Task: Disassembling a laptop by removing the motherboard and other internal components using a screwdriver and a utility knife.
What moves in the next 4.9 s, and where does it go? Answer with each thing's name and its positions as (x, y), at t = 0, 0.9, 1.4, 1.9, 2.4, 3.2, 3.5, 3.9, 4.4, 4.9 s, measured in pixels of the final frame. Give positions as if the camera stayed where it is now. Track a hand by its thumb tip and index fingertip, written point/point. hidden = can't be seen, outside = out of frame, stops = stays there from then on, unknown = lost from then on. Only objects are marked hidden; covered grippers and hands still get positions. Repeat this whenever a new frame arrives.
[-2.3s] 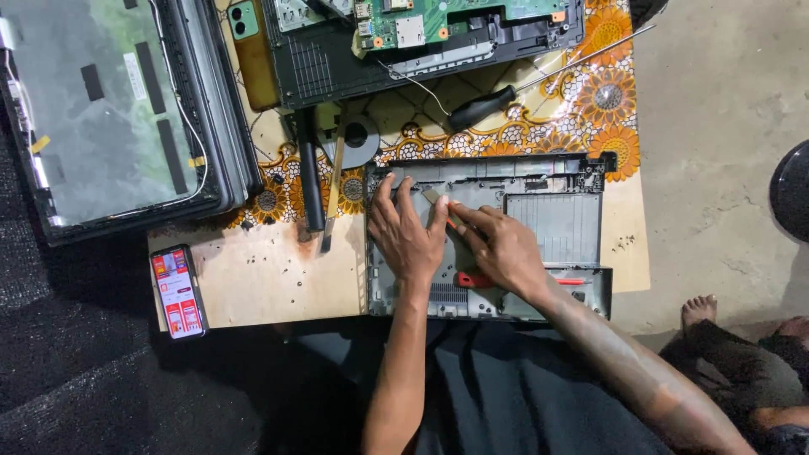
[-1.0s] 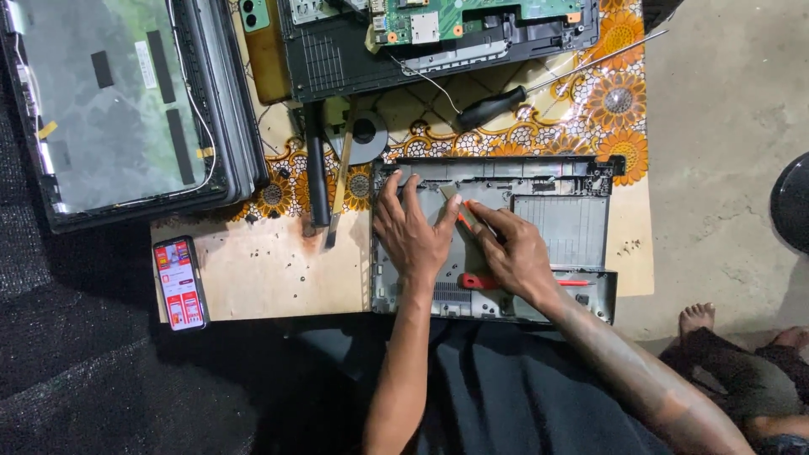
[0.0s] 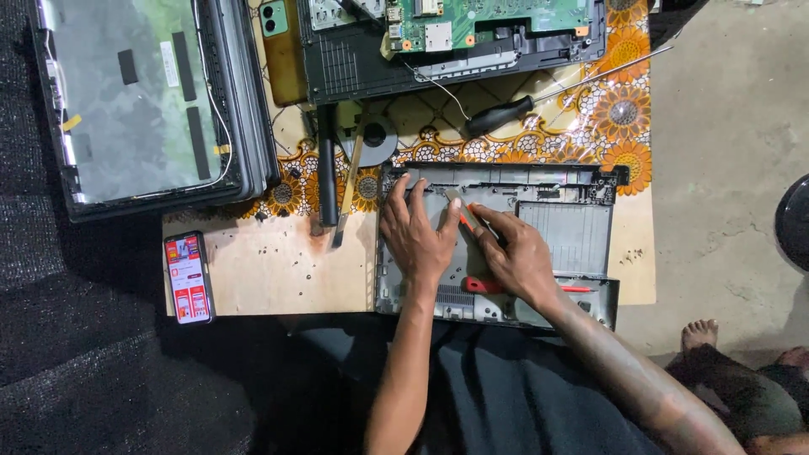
left hand: (455, 203)/(425, 183) (227, 261)/(189, 253) (230, 259)/(190, 255) (316, 241)/(301, 226) (434, 209)/(434, 192) (445, 205)/(431, 186) stops

